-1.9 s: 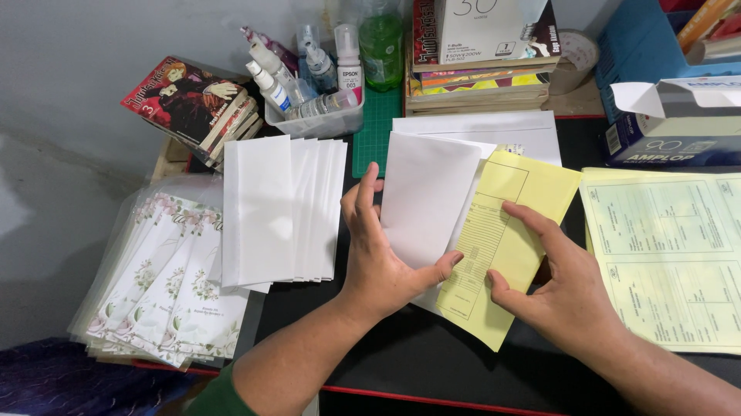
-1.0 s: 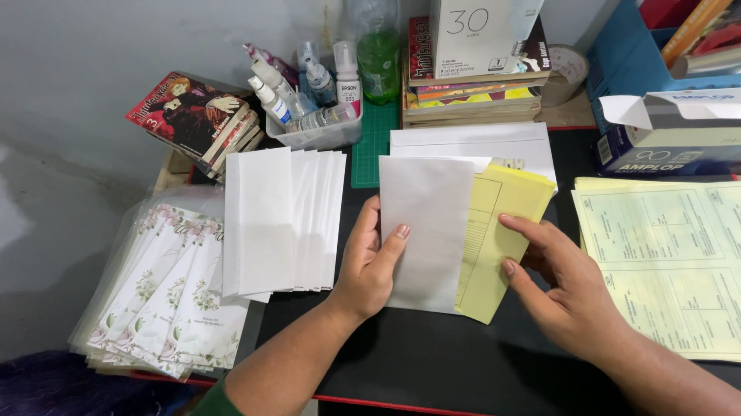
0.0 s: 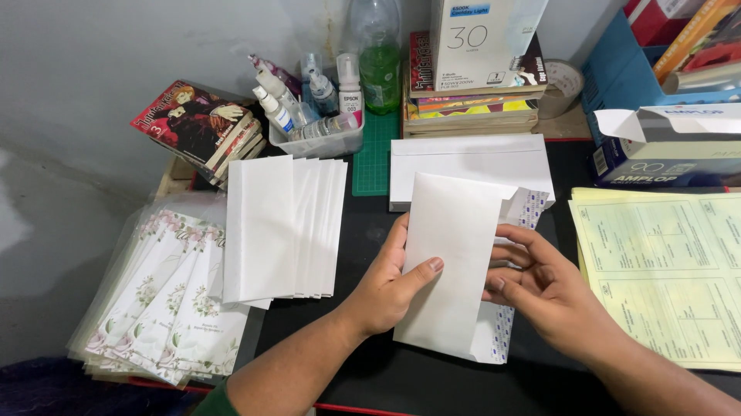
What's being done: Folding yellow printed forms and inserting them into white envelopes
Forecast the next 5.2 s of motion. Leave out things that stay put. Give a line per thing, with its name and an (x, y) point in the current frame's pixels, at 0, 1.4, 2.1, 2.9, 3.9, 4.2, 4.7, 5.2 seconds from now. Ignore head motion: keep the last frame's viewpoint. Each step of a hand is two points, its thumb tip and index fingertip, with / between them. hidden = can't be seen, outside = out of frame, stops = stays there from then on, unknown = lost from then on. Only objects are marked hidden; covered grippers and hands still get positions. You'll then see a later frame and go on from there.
white envelope: (454, 266) (479, 290) (432, 257) (257, 213) (247, 230) stops
yellow printed form: (671, 280) (671, 280) (671, 280) (671, 280) outside outside (635, 316) (554, 292)
left hand: (438, 259)/(435, 212) (448, 326)/(472, 252) (387, 316)/(368, 249) (305, 215)/(251, 215) (419, 267)/(419, 241) (437, 295)/(442, 220) (443, 333)/(452, 226) (447, 316)/(459, 221)
right hand: (496, 279)/(488, 233) (494, 289)/(503, 234) (556, 219)/(526, 223) (515, 292)/(514, 290) (608, 262)/(616, 258) (535, 345)/(544, 352) (643, 254)/(581, 225) (644, 236)/(655, 253)

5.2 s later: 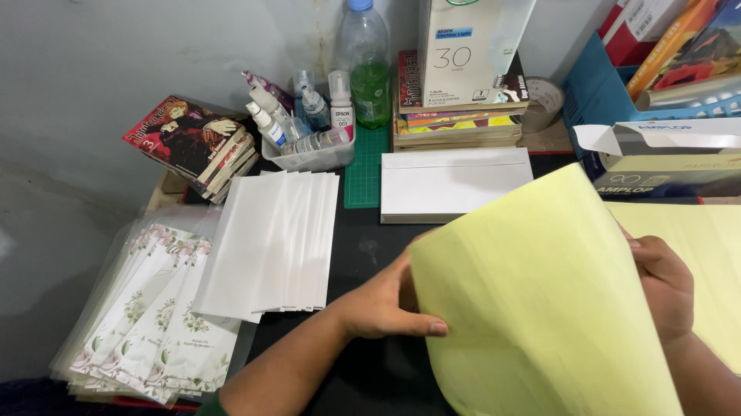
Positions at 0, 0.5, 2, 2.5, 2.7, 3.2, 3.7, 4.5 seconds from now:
yellow printed form: (538, 306) (461, 295) (430, 303) stops
left hand: (440, 329)/(450, 235) (379, 286)/(352, 195) (459, 354)/(458, 269) (462, 350)/(459, 265) (462, 352)/(460, 267) (467, 357)/(458, 263) stops
right hand: (626, 248)/(637, 265) (540, 272)/(554, 192) (492, 293)/(485, 256) (495, 342)/(488, 276) (503, 359)/(494, 286) (490, 380)/(493, 292) (499, 391)/(496, 324) outside/(500, 344)

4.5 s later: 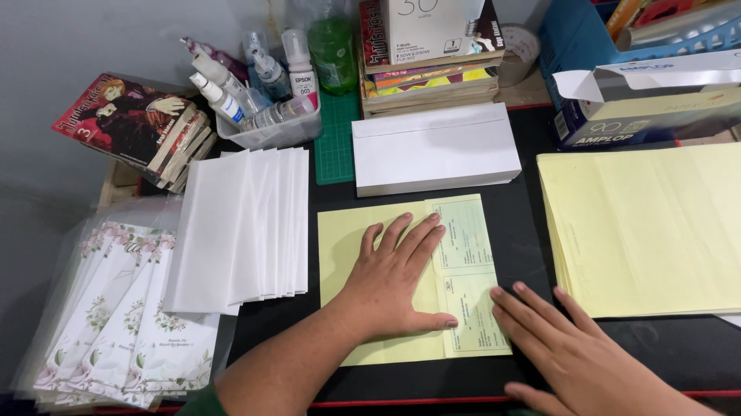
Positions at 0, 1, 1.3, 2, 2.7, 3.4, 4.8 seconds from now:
yellow printed form: (412, 281) (428, 278) (471, 210) (474, 271) (489, 287) (465, 308) (430, 310)
left hand: (456, 325)/(441, 230) (437, 295)/(412, 196) (218, 254)/(243, 165) (436, 304)/(454, 247) (447, 320)/(453, 242) (456, 348)/(475, 273) (445, 337)/(444, 243)
right hand: (502, 390)/(489, 308) (495, 281)/(496, 219) (578, 260)/(578, 253) (541, 304)/(515, 290) (550, 306)/(532, 289) (539, 314)/(526, 294) (470, 345)/(449, 290)

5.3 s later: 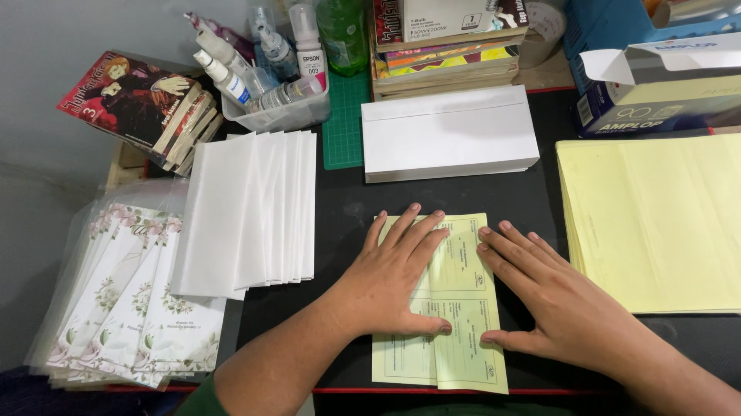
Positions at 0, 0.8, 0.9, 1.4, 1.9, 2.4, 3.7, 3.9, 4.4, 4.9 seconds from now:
yellow printed form: (438, 300) (437, 299) (437, 300) (437, 301) (438, 301) (435, 302) (437, 303) (435, 303) (435, 301) (458, 289)
left hand: (451, 332)/(446, 231) (448, 329)/(445, 224) (447, 329)/(445, 223) (480, 365)/(497, 290) (479, 360)/(499, 238) (476, 364)/(497, 222) (447, 308)/(430, 216) (443, 304)/(440, 233) (444, 365)/(436, 234) (424, 299)/(378, 184)
right hand: (481, 342)/(476, 245) (484, 344)/(480, 241) (483, 344)/(481, 241) (482, 343)/(480, 242) (482, 347)/(496, 232) (486, 391)/(510, 257) (489, 332)/(496, 245) (485, 331)/(479, 261) (483, 340)/(486, 269) (505, 311)/(516, 232)

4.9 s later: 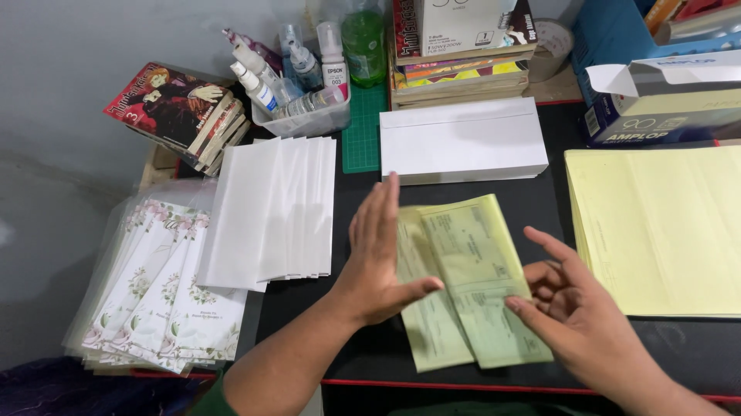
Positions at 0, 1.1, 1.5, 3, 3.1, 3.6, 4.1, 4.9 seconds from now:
yellow printed form: (469, 284) (467, 244) (474, 244) (497, 244) (496, 245) (498, 244) (492, 246) (495, 252)
left hand: (438, 286)/(396, 181) (421, 239)/(385, 169) (430, 232)/(393, 178) (476, 284)/(459, 229) (480, 287)/(461, 228) (476, 292)/(473, 217) (471, 294)/(466, 214) (459, 346)/(463, 210)
right hand: (514, 306)/(525, 232) (494, 275)/(486, 235) (488, 279)/(481, 232) (490, 279)/(480, 220) (487, 288)/(480, 225) stops

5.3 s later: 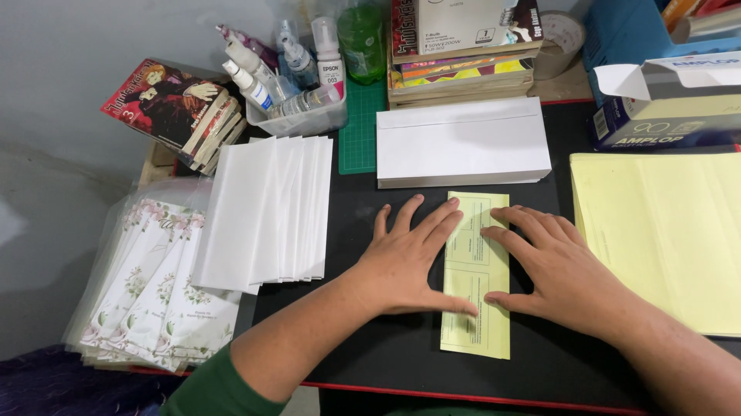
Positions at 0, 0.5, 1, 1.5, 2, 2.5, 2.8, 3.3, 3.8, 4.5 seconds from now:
white envelope: (234, 215) (234, 215) (234, 215) (217, 221) (241, 211) (467, 247) (499, 245) (518, 247) (484, 252) (286, 194)
yellow printed form: (477, 274) (470, 266) (472, 267) (490, 342) stops
left hand: (476, 314)/(460, 211) (451, 324)/(455, 201) (463, 319)/(447, 196) (279, 180)/(254, 158) (257, 192)/(260, 169) (470, 305)/(460, 306) (476, 300)/(470, 308) (451, 248)/(456, 250) (441, 235)/(419, 176) (261, 185)/(221, 144)
right hand: (485, 301)/(483, 231) (485, 300)/(483, 230) (485, 301)/(484, 230) (492, 289)/(485, 235) (493, 286)/(486, 231) (539, 243)/(523, 192) (520, 265)/(529, 190) (545, 299)/(519, 250) (562, 277)/(538, 256) (534, 250)/(523, 194)

